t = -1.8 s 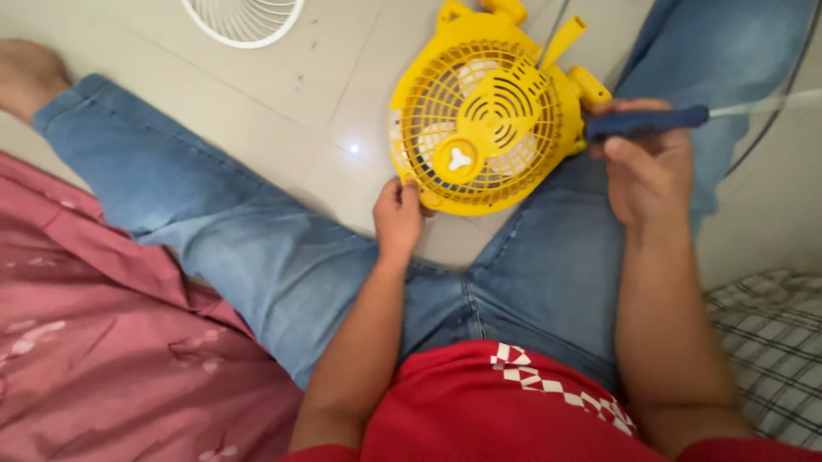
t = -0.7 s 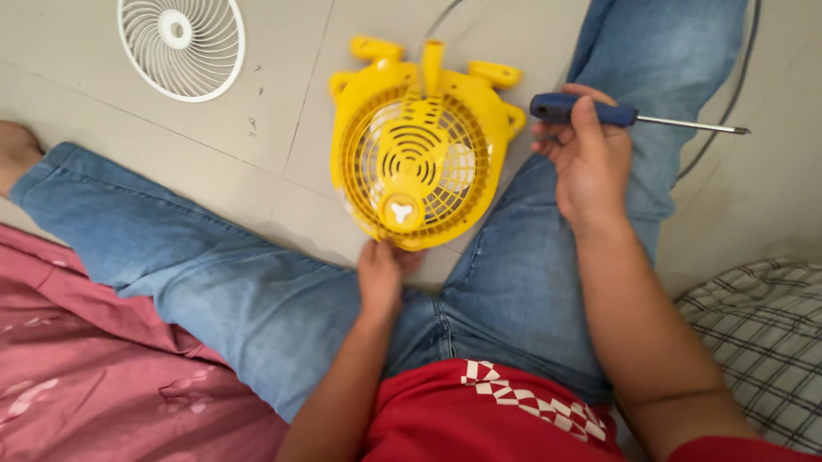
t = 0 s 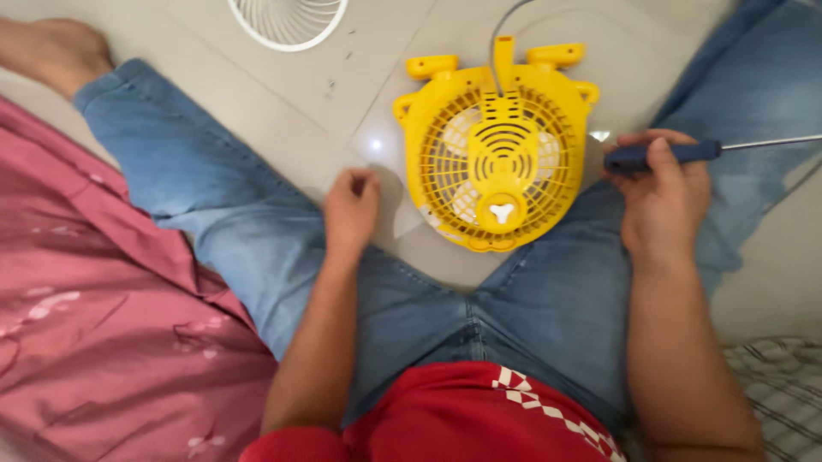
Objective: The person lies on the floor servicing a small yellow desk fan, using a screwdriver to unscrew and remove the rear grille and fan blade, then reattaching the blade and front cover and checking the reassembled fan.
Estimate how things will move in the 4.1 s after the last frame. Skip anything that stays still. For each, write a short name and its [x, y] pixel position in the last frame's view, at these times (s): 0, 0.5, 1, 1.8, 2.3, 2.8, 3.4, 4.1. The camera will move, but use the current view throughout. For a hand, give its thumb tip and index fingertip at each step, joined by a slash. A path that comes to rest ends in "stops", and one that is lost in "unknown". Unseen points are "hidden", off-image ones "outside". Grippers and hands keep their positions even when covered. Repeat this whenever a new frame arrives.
blue-handled screwdriver: [717, 149] [712, 169] [693, 167] [704, 158] [685, 151] [550, 312] [488, 310] [487, 309]
left hand: [372, 180]/[368, 180] [341, 128]/[330, 105] [318, 125]/[315, 123] [409, 262]/[418, 271] [455, 268]/[452, 268] [441, 252]/[457, 250] [436, 245]/[446, 250] [443, 242]/[456, 242]
right hand: [661, 142]/[655, 135] [651, 172]/[652, 165] [633, 168]/[632, 162] [642, 160]/[635, 152] [627, 153]/[625, 148] [549, 341]/[557, 318] [492, 334]/[503, 313] [493, 333]/[504, 315]

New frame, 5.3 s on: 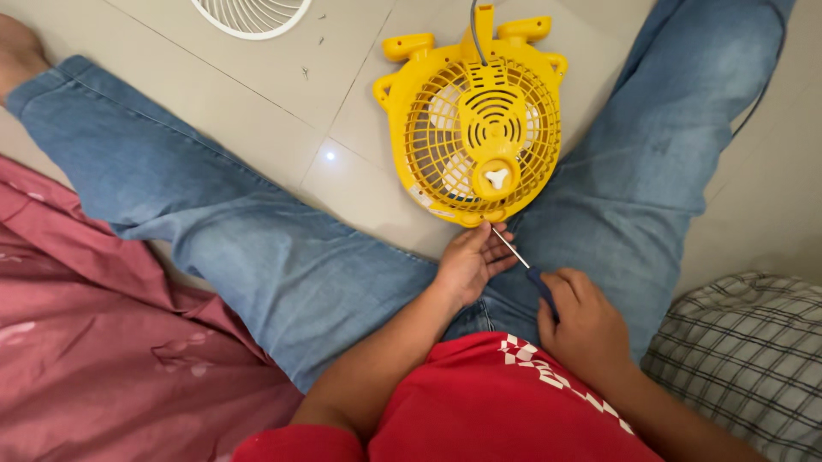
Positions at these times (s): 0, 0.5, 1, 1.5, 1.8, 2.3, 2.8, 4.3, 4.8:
blue-handled screwdriver: [529, 268] [530, 265] [531, 256] [527, 257] [527, 257] [525, 258] [527, 254] [528, 240] [527, 239]
left hand: [484, 223]/[501, 229] [494, 229]/[508, 231] [493, 261]/[477, 214] [491, 264]/[477, 214] [492, 263]/[473, 211] [487, 258]/[466, 216] [488, 258]/[468, 215] [487, 250]/[478, 210] [488, 249]/[477, 209]
right hand: [543, 301]/[544, 276] [544, 297]/[548, 272] [544, 288]/[550, 265] [540, 287]/[544, 265] [540, 287]/[545, 265] [538, 289]/[541, 265] [540, 282]/[541, 261] [552, 265]/[546, 245] [552, 263]/[546, 243]

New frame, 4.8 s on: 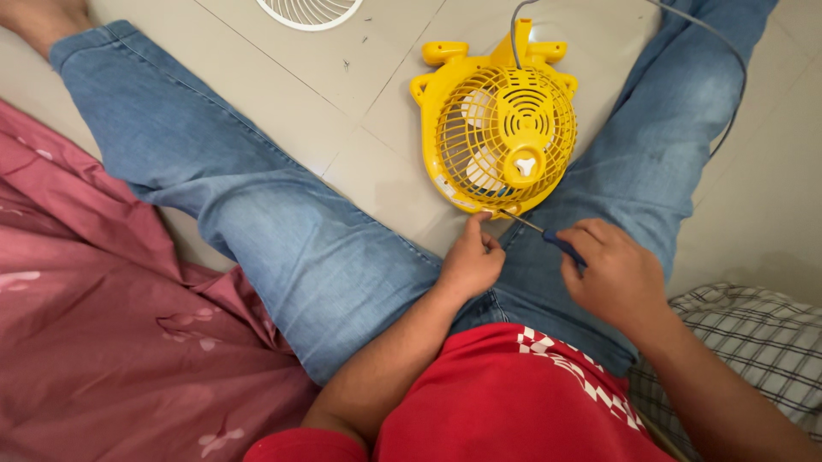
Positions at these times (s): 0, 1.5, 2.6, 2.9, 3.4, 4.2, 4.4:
blue-handled screwdriver: [543, 234] [543, 211] [529, 214] stops
left hand: [497, 251]/[486, 214] [520, 217]/[529, 195] [427, 160]/[407, 157] [437, 159]/[437, 168] [435, 160]/[436, 168] [436, 159]/[436, 167] [433, 158]/[426, 163]
right hand: [566, 256]/[562, 237] [548, 234]/[552, 201] [520, 223]/[556, 210] [539, 235]/[567, 214] [532, 214]/[566, 201] [531, 227]/[556, 201] [517, 219]/[563, 214]

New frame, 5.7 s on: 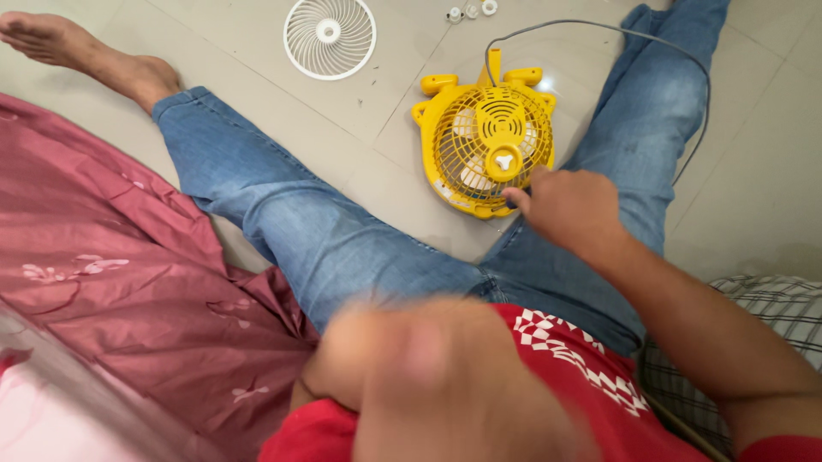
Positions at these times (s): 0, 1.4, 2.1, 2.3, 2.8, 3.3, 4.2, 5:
left hand: [568, 403]/outside [510, 226]/[483, 156] [487, 223]/[432, 154] [487, 222]/[432, 155] [488, 222]/[421, 161] stops
right hand: [509, 198]/[546, 196] [512, 204]/[545, 208] [527, 209]/[525, 202] [515, 215]/[519, 196] [522, 218]/[529, 195] [518, 220]/[525, 192] [508, 212]/[528, 190] [508, 206]/[531, 183]

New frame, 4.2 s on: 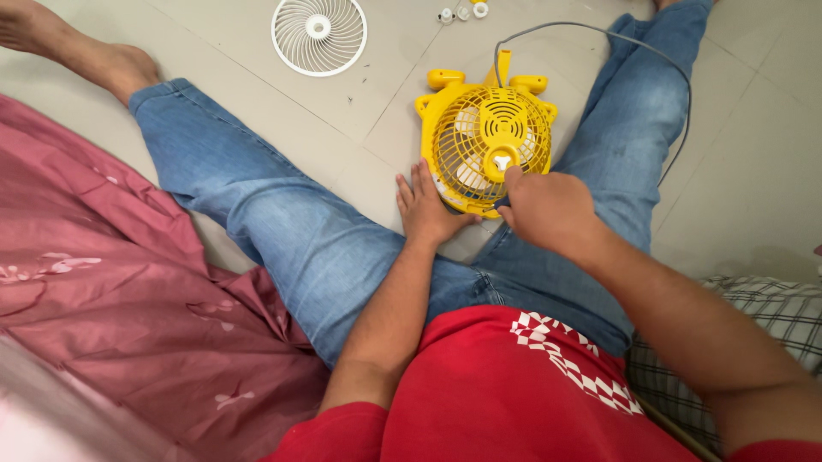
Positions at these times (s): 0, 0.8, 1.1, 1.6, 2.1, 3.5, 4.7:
yellow desk fan: [487, 144] [487, 144] [487, 144] [487, 144] [487, 144] [483, 163] [470, 152]
blue-handled screwdriver: [502, 203] [504, 204] [506, 200] [505, 204] [503, 203] [591, 139] [548, 126]
right hand: [502, 213]/[522, 192] [501, 207]/[525, 185] [502, 206]/[524, 185] [509, 218]/[520, 194] [505, 215]/[516, 189] [569, 162]/[564, 155] [514, 144]/[540, 138]

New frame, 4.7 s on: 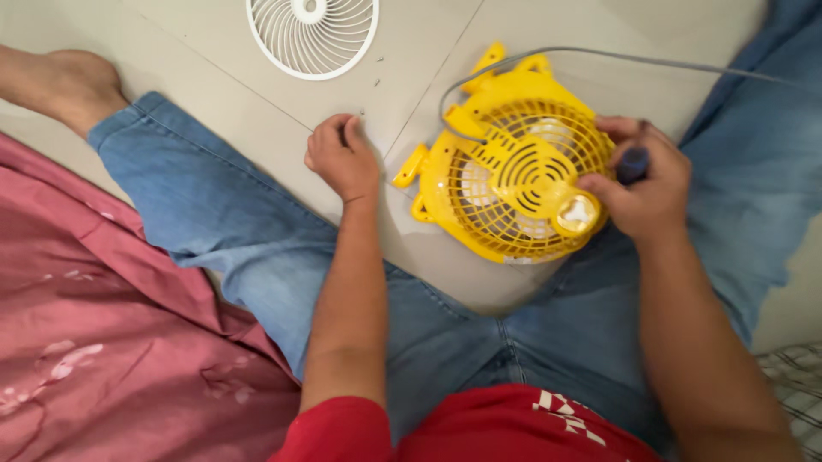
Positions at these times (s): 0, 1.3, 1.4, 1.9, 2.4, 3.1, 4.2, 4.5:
blue-handled screwdriver: [633, 157] [556, 307] [555, 307] [552, 308] [555, 317] [607, 284] [596, 293] [594, 295]
small metal screw: hidden [488, 257] [488, 257] [486, 260] [493, 281] [563, 224] [541, 236] [540, 238]
left hand: [357, 122]/[354, 122] [483, 257]/[485, 242] [481, 255]/[484, 240] [484, 259]/[487, 244] [507, 266]/[527, 263] [503, 287]/[500, 272] [513, 269]/[508, 261] [516, 261]/[512, 254]
right hand: [579, 175]/[619, 171] [574, 326]/[586, 312] [572, 326]/[582, 312] [571, 327]/[575, 316] [571, 336]/[579, 323] [609, 311]/[635, 303] [599, 319]/[624, 304] [599, 320]/[624, 305]

